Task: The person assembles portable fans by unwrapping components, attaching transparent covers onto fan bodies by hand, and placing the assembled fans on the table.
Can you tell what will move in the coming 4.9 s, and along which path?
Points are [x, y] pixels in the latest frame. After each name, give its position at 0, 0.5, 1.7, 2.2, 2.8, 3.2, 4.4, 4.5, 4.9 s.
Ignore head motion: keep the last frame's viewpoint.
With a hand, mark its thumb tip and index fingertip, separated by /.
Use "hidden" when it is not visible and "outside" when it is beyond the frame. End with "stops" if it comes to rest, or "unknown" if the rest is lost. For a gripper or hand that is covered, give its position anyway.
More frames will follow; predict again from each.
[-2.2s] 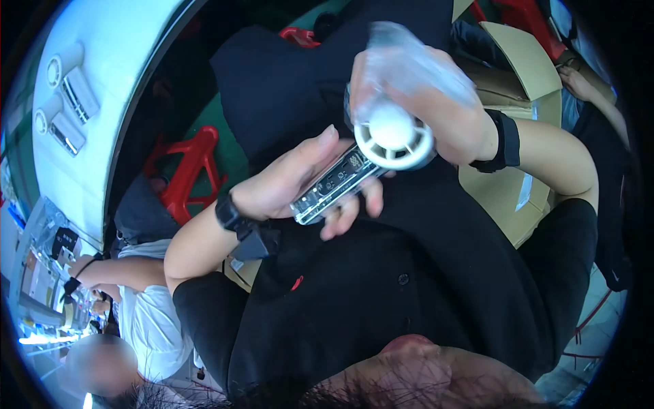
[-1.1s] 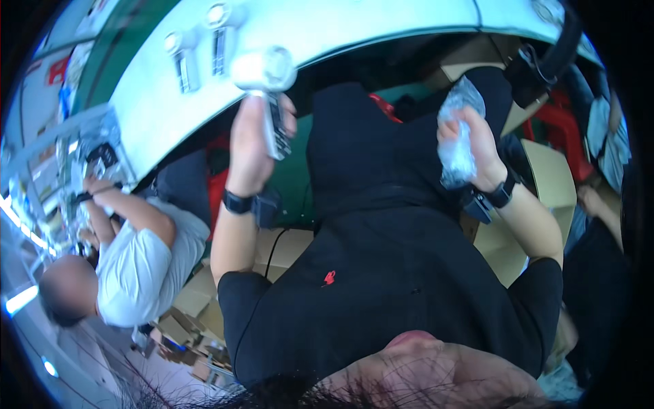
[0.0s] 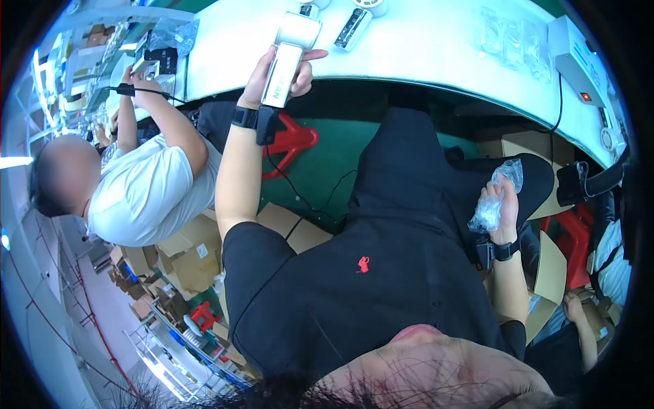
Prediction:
white handheld fan: [289, 56] [258, 26] [273, 26] stops
crumpled clear plastic wrap: [496, 196] [482, 202] [493, 163] [457, 215] [478, 214] [513, 207] [498, 201] [493, 205] [501, 205]
left hand: [266, 44]/[323, 52] [261, 21]/[248, 36] [465, 158]/[483, 123] [452, 208]/[458, 195] [472, 206]/[476, 202] [483, 239]/[498, 227] [493, 194]/[501, 190] [497, 196]/[505, 193] [482, 210]/[495, 206]
right hand: [501, 173]/[500, 193] [485, 182]/[484, 199] [502, 161]/[513, 136] [466, 207]/[467, 199] [483, 211]/[487, 208] [512, 202]/[508, 191] [499, 197]/[495, 187] [491, 199]/[487, 187] [517, 200]/[514, 191]

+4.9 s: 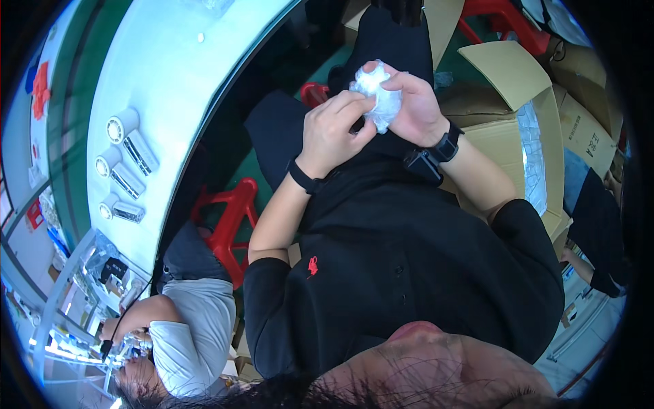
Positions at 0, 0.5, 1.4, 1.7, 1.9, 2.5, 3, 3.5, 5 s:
white handheld fan: hidden hidden hidden hidden hidden [435, 89] [418, 102] [401, 114] [396, 172]
crumpled clear plastic wrap: [378, 96] [422, 82] outside outside outside [489, 103] [481, 99] [461, 96] [434, 159]
transparent fan cover: hidden [377, 117] [412, 47] [406, 61] [390, 66] [339, 132] [340, 154] [345, 165] hidden
left hand: [371, 120]/[374, 105] [392, 128]/[387, 104] [438, 60]/[420, 39] [419, 76]/[410, 52] [401, 60]/[395, 41] [312, 91]/[369, 124] [329, 109]/[378, 138] [358, 114]/[389, 136] [397, 187]/[387, 178]
right hand: [385, 73]/[372, 70] [419, 44]/[418, 50] unknown

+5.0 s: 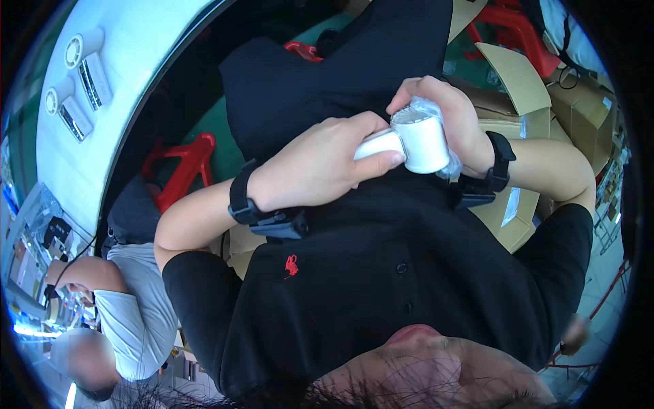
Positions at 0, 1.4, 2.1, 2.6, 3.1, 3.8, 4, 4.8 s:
white handheld fan: [399, 142] [392, 165] [378, 175] [371, 157] [381, 153] [354, 123] [321, 98] [65, 135]
crumpled clear plastic wrap: [443, 138] [436, 162] [421, 164] [420, 136] [429, 144] [390, 99] [413, 61] [411, 62]
left hand: [401, 159]/[384, 148] [400, 189]/[374, 178] [385, 193]/[353, 183] [361, 180]/[364, 177] [375, 182]/[358, 143] [357, 145]/[339, 120] [326, 119]/[314, 94] [63, 135]/[55, 149]
right hand: [414, 82]/[394, 108] [401, 101]/[385, 136] [390, 103]/[371, 134] [397, 89]/[372, 118] [387, 92]/[377, 116] [369, 59]/[357, 76] [404, 13]/[390, 23] [394, 25]/[388, 32]

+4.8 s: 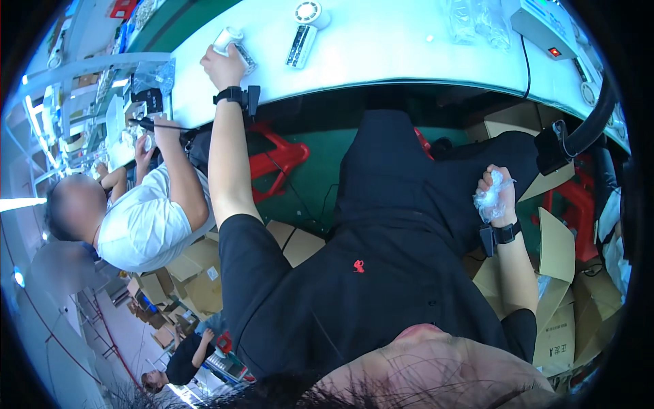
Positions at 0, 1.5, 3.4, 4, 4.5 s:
crumpled clear plastic wrap: [490, 197] [473, 201] [509, 198] [499, 199] [536, 236]
left hand: [229, 47]/[213, 49] [458, 202]/[471, 175] [493, 215]/[490, 212] [486, 215]/[482, 204] [518, 194]/[517, 180]
right hand: [496, 165]/[489, 168] [466, 204]/[462, 187] [513, 158]/[510, 166] [503, 171]/[508, 188] [558, 207]/[554, 225]

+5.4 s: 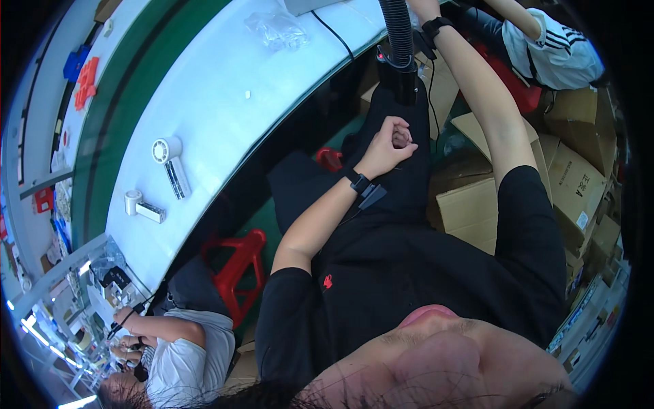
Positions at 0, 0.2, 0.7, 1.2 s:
white handheld fan: hidden hidden [456, 28] [422, 134]
crumpled clear plastic wrap: hidden hidden [473, 77] [461, 174]
transparent fan cover: [401, 137] [401, 149] [379, 139] [359, 155]
left hand: [416, 147]/[406, 131] [415, 160]/[408, 146] [397, 149]/[385, 138] [374, 158]/[359, 144]
right hand: outside outside [474, 35]/[467, 33] [462, 125]/[434, 118]

